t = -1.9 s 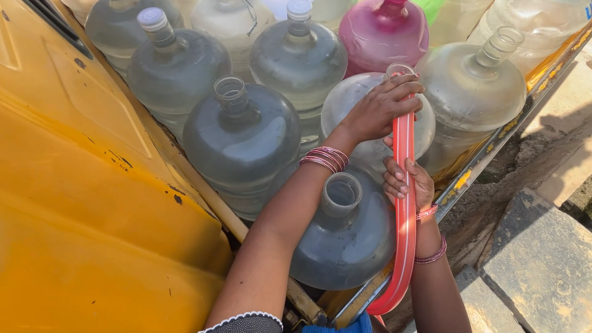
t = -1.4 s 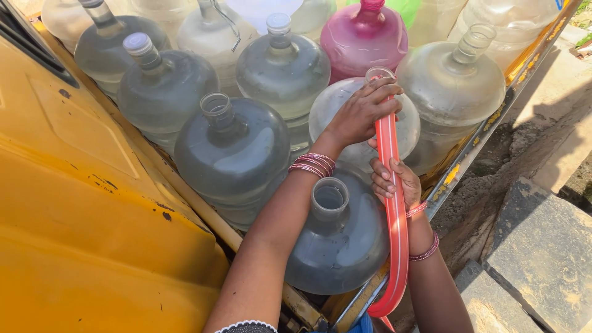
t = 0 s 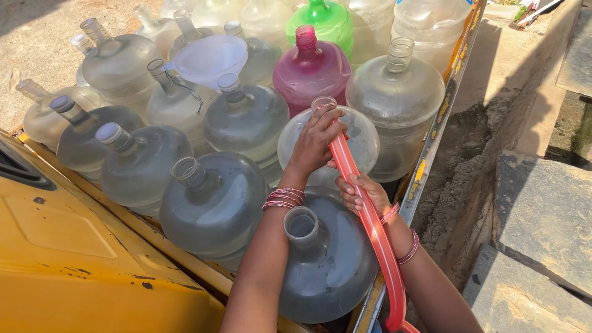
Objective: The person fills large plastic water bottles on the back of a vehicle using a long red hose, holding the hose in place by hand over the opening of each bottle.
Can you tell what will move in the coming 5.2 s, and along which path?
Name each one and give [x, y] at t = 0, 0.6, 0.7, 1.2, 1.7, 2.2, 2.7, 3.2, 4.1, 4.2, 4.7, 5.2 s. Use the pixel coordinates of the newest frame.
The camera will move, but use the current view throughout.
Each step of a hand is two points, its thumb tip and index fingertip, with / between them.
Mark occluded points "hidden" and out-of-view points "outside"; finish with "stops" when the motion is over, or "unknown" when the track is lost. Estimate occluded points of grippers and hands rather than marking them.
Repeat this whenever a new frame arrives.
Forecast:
left hand: [346, 142]/[342, 131] [354, 151]/[351, 141] [357, 155]/[347, 144] [357, 155]/[346, 143] [353, 154]/[344, 145] [355, 155]/[345, 143] [357, 156]/[345, 144] [356, 155]/[344, 144] stops

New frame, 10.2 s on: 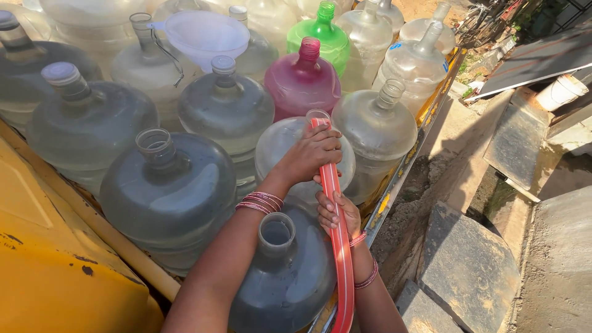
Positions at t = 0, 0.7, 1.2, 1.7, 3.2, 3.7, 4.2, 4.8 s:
red hose with white stripes: [340, 235] [340, 235] [341, 236] [341, 237] [345, 241] [345, 228] [343, 236] [333, 175]

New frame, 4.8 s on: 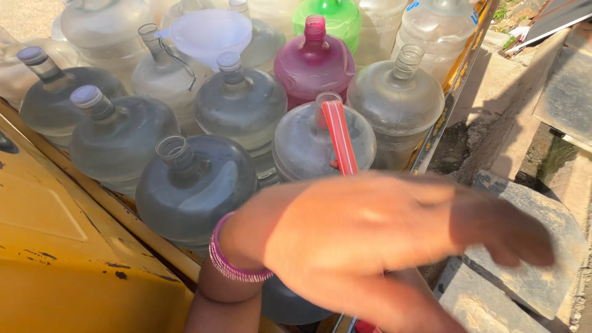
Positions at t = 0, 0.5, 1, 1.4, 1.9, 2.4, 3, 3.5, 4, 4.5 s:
red hose with white stripes: [345, 153] [361, 219] stops
left hand: [414, 287]/[441, 228] [320, 141]/[348, 117] [342, 148]/[348, 141] [352, 151]/[348, 139] stops

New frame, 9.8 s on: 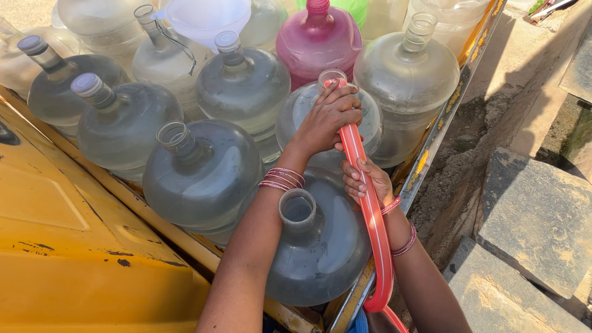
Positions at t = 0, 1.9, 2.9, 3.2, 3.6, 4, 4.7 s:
red hose with white stripes: [370, 203] [370, 203] [373, 203] [381, 197] [482, 116] [476, 111] [432, 147]
left hand: [361, 137]/[354, 123] [361, 138]/[353, 124] [355, 133]/[359, 123] [353, 124]/[366, 108] outside [468, 10]/outside [413, 92]/[451, 34]
right hand: [362, 157]/[337, 147] [362, 158]/[337, 148] [366, 161]/[343, 152] [382, 165]/[360, 156] outside/[458, 9] [509, 10]/[467, 17] [458, 42]/[442, 44]

